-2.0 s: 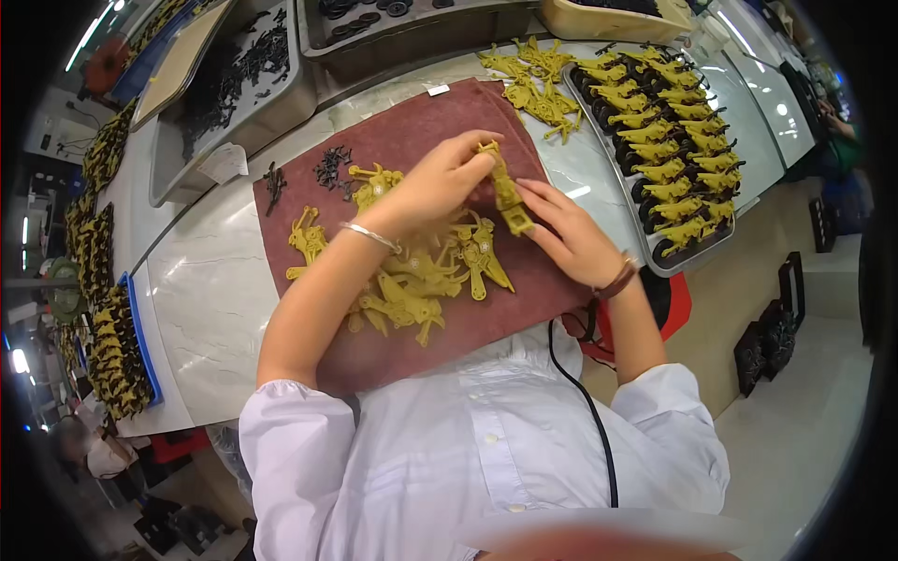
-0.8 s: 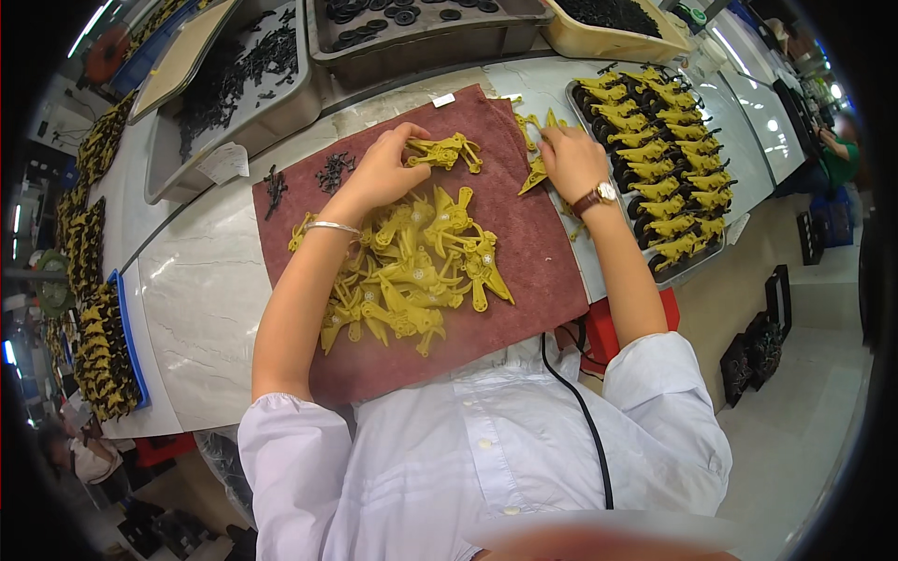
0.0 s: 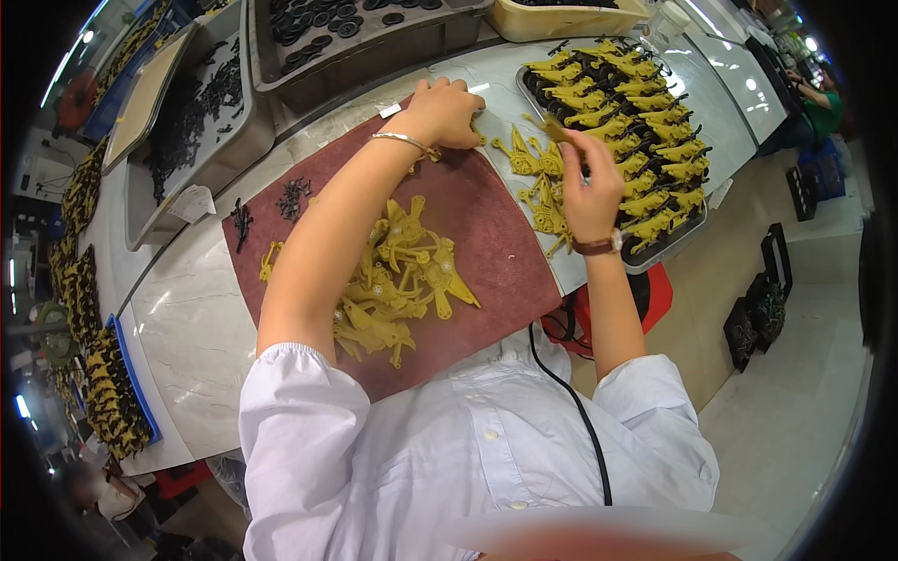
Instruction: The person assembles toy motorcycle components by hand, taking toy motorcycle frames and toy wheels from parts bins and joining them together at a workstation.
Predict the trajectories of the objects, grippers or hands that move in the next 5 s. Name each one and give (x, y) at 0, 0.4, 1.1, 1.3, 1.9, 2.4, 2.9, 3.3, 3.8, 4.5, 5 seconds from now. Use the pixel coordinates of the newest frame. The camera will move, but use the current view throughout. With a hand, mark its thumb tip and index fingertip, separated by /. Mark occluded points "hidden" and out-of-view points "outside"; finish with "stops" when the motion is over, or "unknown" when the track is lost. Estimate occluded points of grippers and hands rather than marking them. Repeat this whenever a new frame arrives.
bunch of yellow frame halves: (474, 129) (481, 113) (540, 150) (542, 155) (553, 156) (494, 111) (185, 266) (180, 277) (185, 284) (192, 290) (193, 305)
bunch of yellow frame halves: (547, 194) (553, 207) (554, 221) (559, 226) (570, 220) (578, 212) (268, 207) (191, 226) (192, 264) stops
left hand: (470, 132)/(478, 109) (476, 113)/(478, 102) (536, 191)/(531, 143) (534, 195)/(553, 146) (551, 173)/(557, 140) (481, 107)/(490, 71) (186, 279)/(173, 263) (177, 286)/(169, 255) (156, 282)/(149, 263) (204, 294)/(179, 274) (378, 288)/(360, 257)
right hand: (569, 149)/(570, 136) (539, 234)/(574, 200) (554, 244)/(574, 213) (557, 254)/(579, 211) (569, 241)/(589, 203) (573, 233)/(590, 208) (270, 245)/(266, 214) (190, 252)/(207, 233) (169, 274)/(187, 245) (439, 287)/(429, 233) (442, 326)/(420, 316)

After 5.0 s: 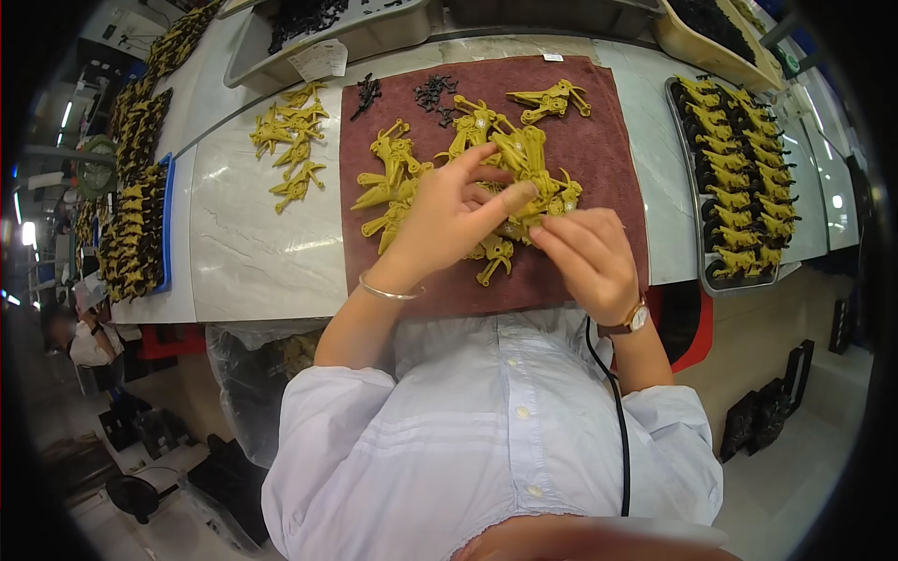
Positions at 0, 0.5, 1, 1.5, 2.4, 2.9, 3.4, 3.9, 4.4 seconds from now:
yellow toy motorcycle frame half: (519, 168) (537, 202) (523, 175) (481, 140) hidden hidden hidden hidden hidden
yellow toy motorcycle frame half: (529, 171) (548, 200) (588, 167) (662, 166) (668, 172) stops
yellow toy motorcycle frame half: hidden hidden hidden hidden (610, 178) (584, 137) (558, 175) (552, 149) (579, 116)
yellow toy motorcycle frame half: hidden hidden hidden hidden (616, 172) (598, 135) (571, 176) (577, 151) (647, 98)
left hand: (518, 188)/(499, 159) (544, 191)/(528, 144) (521, 161)/(526, 129) (460, 136)/(443, 105) (545, 73)/(534, 58) (592, 153)/(590, 114) (560, 149)/(552, 128) (542, 134)/(539, 149) (570, 123)/(566, 82)
right hand: (558, 252)/(549, 230) (554, 253)/(559, 220) (618, 202)/(609, 172) (667, 200)/(668, 168) (646, 188)/(653, 180) (604, 190)/(608, 183) (571, 221)/(574, 205) (590, 173)/(588, 152) (657, 114)/(647, 86)

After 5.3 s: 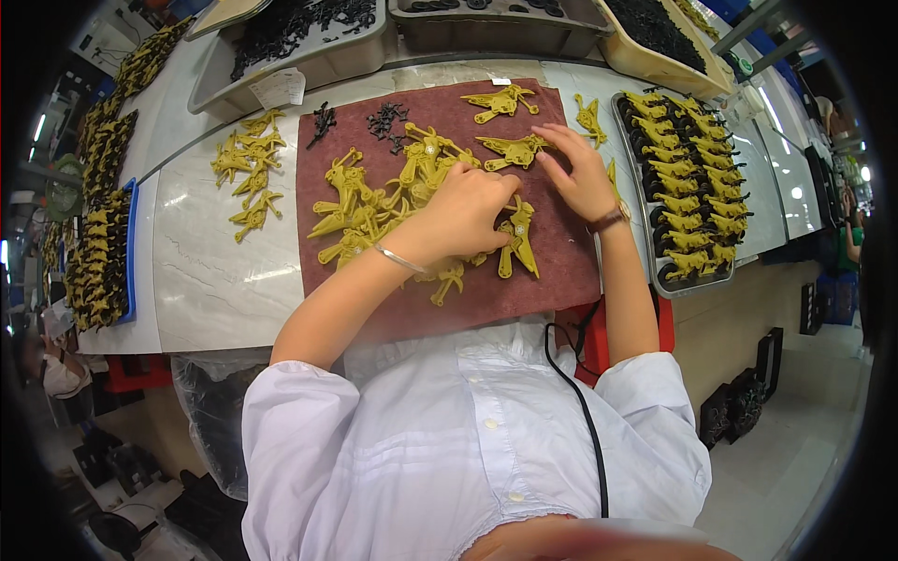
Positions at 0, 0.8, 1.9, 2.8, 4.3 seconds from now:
yellow toy motorcycle frame half: (516, 236) (504, 237) (489, 264) (499, 265) (485, 249)
yellow toy motorcycle frame half: (519, 233) (510, 235) (498, 263) (507, 264) (491, 247)
left hand: (503, 238)/(514, 201) (470, 210)/(476, 192) (439, 229)/(456, 206) (469, 258)/(467, 227) (465, 244)/(468, 204)
right hand: (547, 156)/(538, 132) (662, 324)/(550, 219) (700, 278)/(595, 184) (676, 249)/(607, 181) (500, 291)/(505, 256)

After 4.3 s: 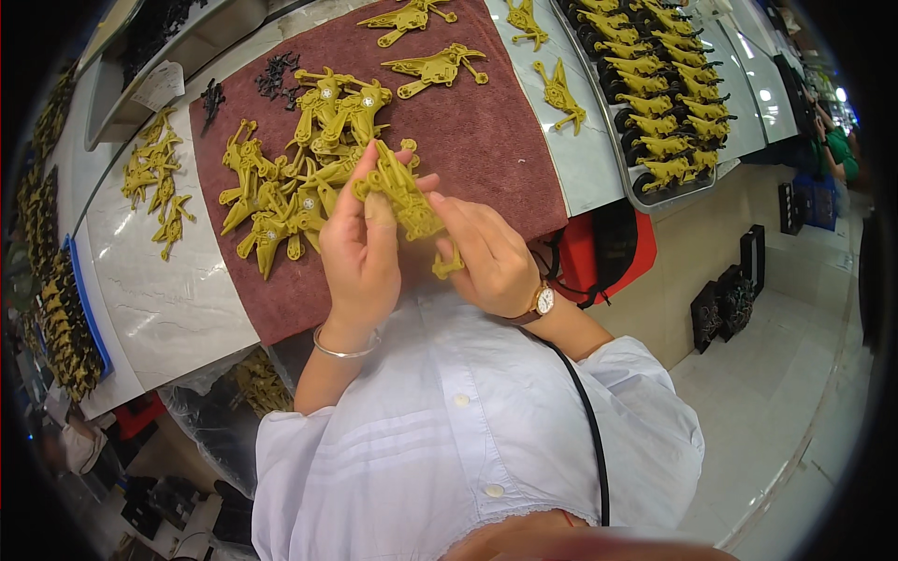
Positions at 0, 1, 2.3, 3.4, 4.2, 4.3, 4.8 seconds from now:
yellow toy motorcycle frame half: (403, 201) (467, 181) (475, 125) stops
yellow toy motorcycle frame half: (411, 196) (550, 40) stops
yellow toy motorcycle frame half: hidden hidden (429, 182) (419, 218) (425, 209) (429, 225) (494, 190)
yellow toy motorcycle frame half: hidden hidden (409, 181) (406, 222) (545, 73) (542, 62) (512, 50)
left hand: (383, 197)/(380, 144) (452, 175)/(418, 123) (376, 222)/(363, 186) (395, 206)/(401, 187) (418, 207)/(422, 165) (419, 207)/(415, 160) (484, 230)/(452, 166)
right hand: (442, 240)/(437, 199) (491, 165)/(475, 140) (469, 192)/(461, 136) (453, 267)/(441, 235) (567, 91)/(560, 56) (567, 94)/(556, 54) (522, 211)/(512, 177)

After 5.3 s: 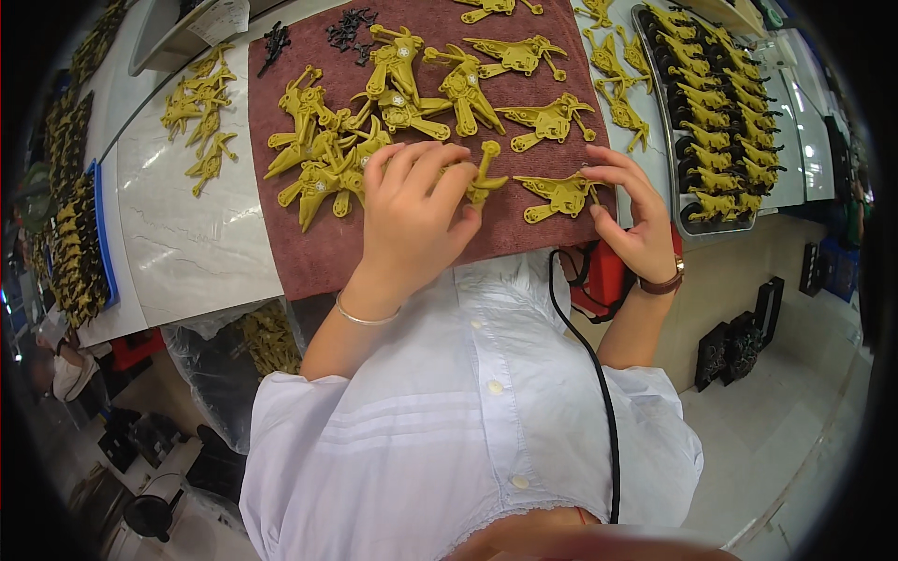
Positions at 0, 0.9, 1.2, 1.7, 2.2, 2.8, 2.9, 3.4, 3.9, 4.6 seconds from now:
yellow toy motorcycle frame half: (470, 175) (458, 191) (458, 195) (472, 209) (477, 213) (471, 201) (458, 208) (441, 209) hidden hidden
yellow toy motorcycle frame half: (474, 171) (467, 189) (467, 193) (527, 184) (634, 74) (614, 59) (614, 59) (614, 59) hidden hidden
yellow toy motorcycle frame half: hidden hidden hidden hidden (392, 195) (390, 200) (377, 209) (384, 226) (426, 207) (447, 244)
yellow toy motorcycle frame half: hidden hidden hidden hidden (394, 191) (392, 196) (379, 205) (386, 221) (432, 200) (455, 243)
left hand: (462, 200)/(469, 170) (455, 187)/(452, 136) (448, 186)/(457, 141) (439, 185)/(473, 164) (452, 241)/(456, 174) (416, 243)/(413, 192) (398, 242)/(393, 200) (409, 244)/(392, 194) (414, 244)/(400, 218) (449, 250)/(454, 219)
right hand: (594, 211)/(585, 175) (504, 255)/(493, 221) (501, 248)/(490, 210) (555, 211)/(552, 184) (642, 126)/(641, 88) (493, 224)/(473, 162) (480, 228)/(453, 175) (467, 227)/(439, 196) (443, 248)/(443, 180) (470, 237)/(484, 153)

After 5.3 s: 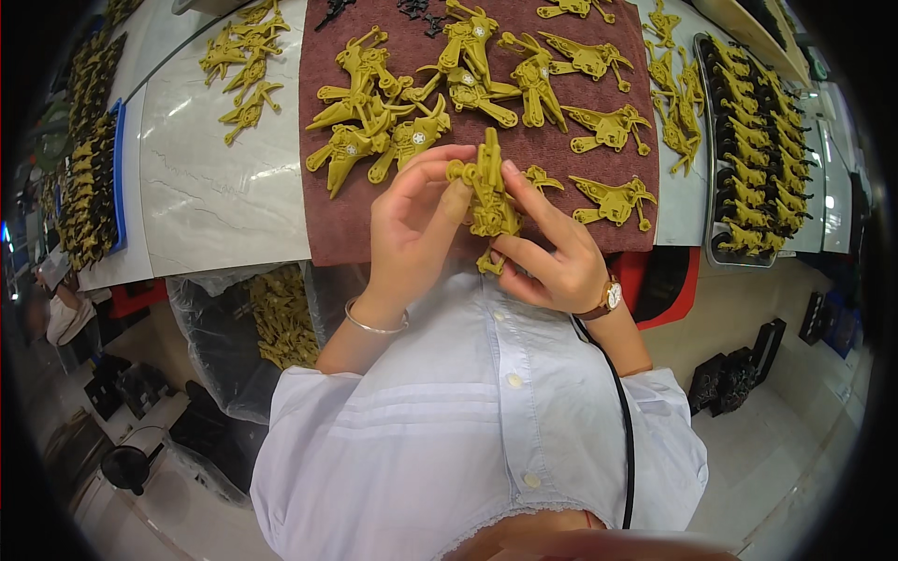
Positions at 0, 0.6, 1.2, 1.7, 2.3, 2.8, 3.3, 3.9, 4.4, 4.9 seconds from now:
yellow toy motorcycle frame half: (487, 199) (474, 194) (484, 207) (485, 206) (486, 232) (387, 220) (373, 224) stops
yellow toy motorcycle frame half: (495, 198) (483, 190) (492, 202) (492, 201) (503, 197) (698, 44) hidden hidden hidden hidden
yellow toy motorcycle frame with white gear: (413, 140) (413, 140) (413, 140) (413, 140) (413, 140) (413, 140) (413, 140) (422, 128) (502, 54) (501, 122)
yellow toy motorcycle frame with white gear: (345, 151) (345, 151) (345, 151) (345, 151) (345, 151) (345, 151) (345, 151) (345, 151) (335, 111) (303, 121)
left hand: (460, 186)/(470, 172) (451, 183)/(449, 137) (455, 194)/(458, 152) (453, 193)/(459, 159) (457, 197)/(459, 158) (358, 211)/(378, 178) (349, 222)/(336, 207) (353, 213)/(327, 186) (323, 142)/(308, 110) (396, 147)/(356, 82)
right hand: (510, 259)/(505, 241) (504, 232)/(510, 192) (514, 237)/(523, 202) (519, 225)/(519, 192) (543, 225)/(532, 201) (704, 50)/(706, 32) (498, 147)/(477, 112) (448, 153)/(412, 130) (523, 69)/(506, 21) (515, 105)/(486, 93)

